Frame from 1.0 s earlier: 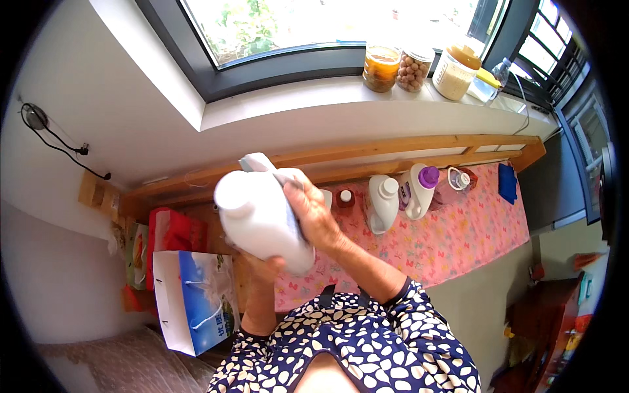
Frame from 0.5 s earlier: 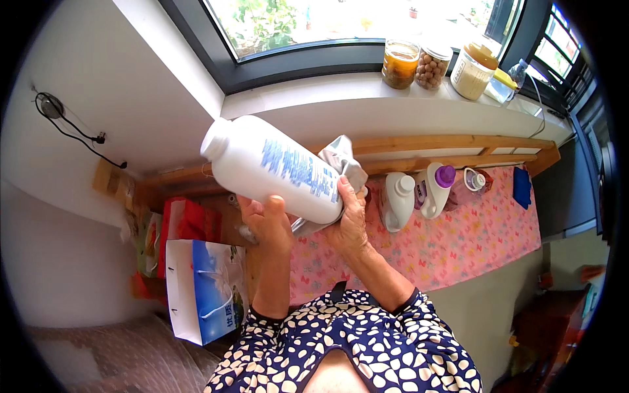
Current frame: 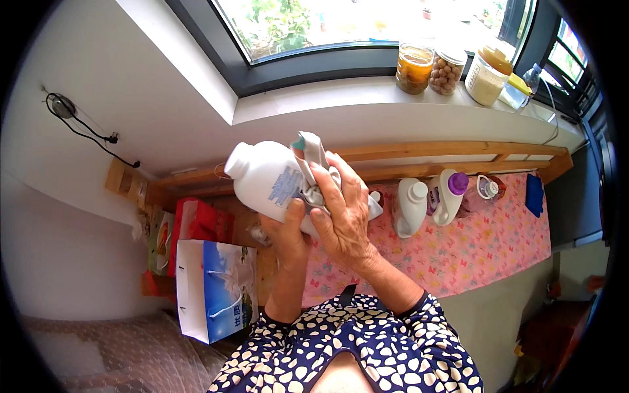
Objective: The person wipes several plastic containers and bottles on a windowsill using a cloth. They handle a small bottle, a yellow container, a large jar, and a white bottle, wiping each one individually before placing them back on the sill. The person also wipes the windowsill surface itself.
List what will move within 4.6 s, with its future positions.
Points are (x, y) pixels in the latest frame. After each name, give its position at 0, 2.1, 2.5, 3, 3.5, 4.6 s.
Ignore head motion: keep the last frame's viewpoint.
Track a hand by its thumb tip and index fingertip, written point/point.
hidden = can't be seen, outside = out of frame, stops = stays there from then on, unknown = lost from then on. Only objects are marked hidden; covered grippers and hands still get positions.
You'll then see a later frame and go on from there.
white baby powder bottle: (282, 187) (258, 209) (237, 207) (243, 210) (272, 221) (280, 209)
grey cleaning cloth: (313, 169) (331, 205) (306, 273) (312, 268) (303, 209) (339, 239)
left hand: (299, 198)/(276, 167) (226, 230)/(232, 190) (203, 229)/(213, 191) (203, 232)/(218, 189) (238, 240)/(261, 199) (245, 221)/(252, 188)
right hand: (311, 207)/(314, 168) (333, 210)/(332, 189) (314, 274)/(305, 264) (319, 261)/(311, 247) (315, 235)/(308, 204) (343, 212)/(328, 205)

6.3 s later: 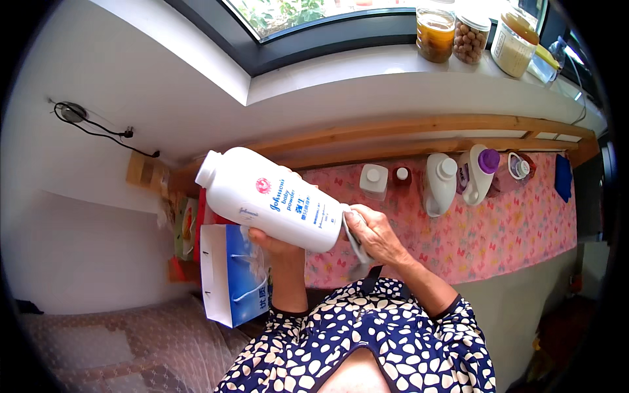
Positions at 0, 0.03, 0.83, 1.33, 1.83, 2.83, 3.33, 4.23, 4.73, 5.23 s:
white baby powder bottle: (273, 200) (272, 201) (269, 194) (256, 186) (257, 197) (258, 205) (261, 202) (266, 200) (260, 205) (258, 206)
grey cleaning cloth: (358, 246) (360, 243) (337, 221) (337, 242) (391, 78) (333, 72) (325, 77) (303, 78) (304, 73) (295, 77)
left hand: (249, 239)/(264, 170) (248, 240)/(264, 169) (245, 227)/(255, 168) (274, 199)/(257, 176) (271, 212)/(250, 192) (270, 217)/(260, 204) (270, 209)/(258, 200) (275, 206)/(264, 198) (269, 210)/(255, 202) (267, 212)/(252, 202)
right hand: (349, 211)/(344, 206) (353, 210)/(349, 205) (344, 196)/(328, 186) (324, 229)/(320, 224) (361, 73)/(375, 64) (297, 72)/(297, 66) (290, 78)/(290, 74) (272, 91)/(264, 86) (302, 59)/(297, 53) (306, 89)/(299, 74)

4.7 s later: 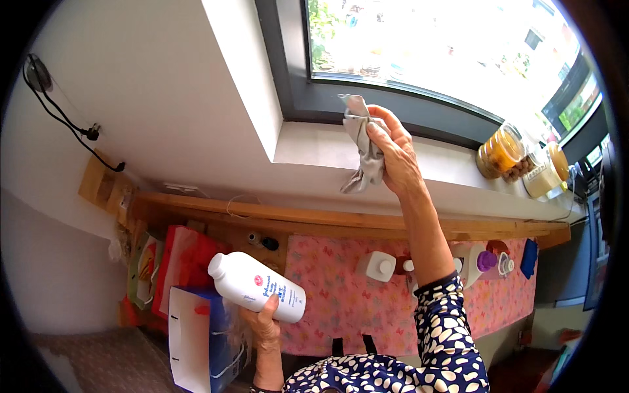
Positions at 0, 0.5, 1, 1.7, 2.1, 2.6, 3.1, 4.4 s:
grey cleaning cloth: (363, 145) (340, 140) (348, 79) outside (282, 38) (312, 73) (291, 114) (277, 139)
right hand: (368, 128)/(362, 115) (348, 160)/(346, 139) (347, 78)/(364, 63) (296, 21)/outside (284, 66)/(300, 26) (331, 96)/(316, 80) (310, 127)/(301, 121) (290, 152)/(282, 142)

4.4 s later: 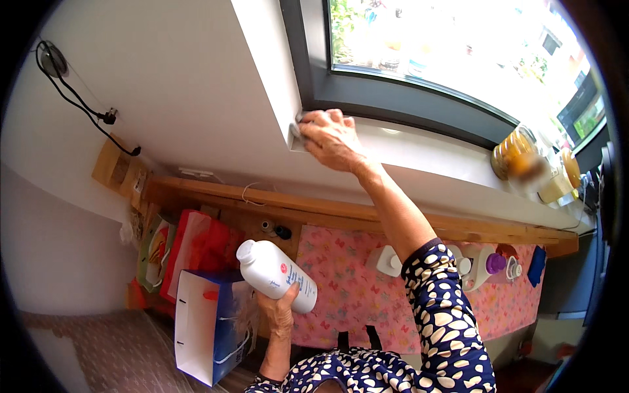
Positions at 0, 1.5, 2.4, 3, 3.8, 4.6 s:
white baby powder bottle: (277, 276) (286, 129) (314, 85) stops
grey cleaning cloth: (298, 129) (442, 134) (450, 140) (439, 135) (414, 137) (444, 144)
left hand: (296, 286)/(271, 267) (325, 151)/(282, 119) (342, 104)/(300, 81) (332, 143)/(293, 123) (330, 133)/(298, 110) (358, 187)/(344, 140)
right hand: (310, 142)/(302, 132) (443, 151)/(445, 136) (452, 158)/(453, 144) (442, 155)/(440, 141) (411, 156)/(413, 131) (445, 158)/(441, 146)

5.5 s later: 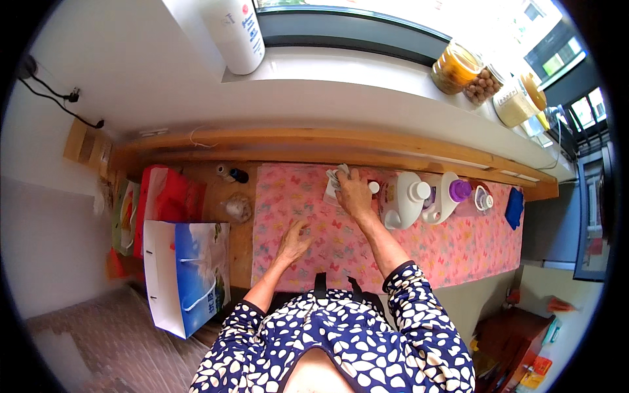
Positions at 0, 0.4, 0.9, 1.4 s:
grey cleaning cloth: (336, 178) (329, 192) (380, 137) (326, 209)
square white plastic bottle: (332, 193) (326, 204) (307, 211) (295, 227)
left hand: (314, 238)/(309, 223) (317, 237)/(295, 205) (336, 233)/(295, 191) (331, 239)/(287, 201)
right hand: (339, 190)/(339, 175) (339, 206)/(331, 190) (374, 145)/(363, 127) (333, 238)/(326, 209)

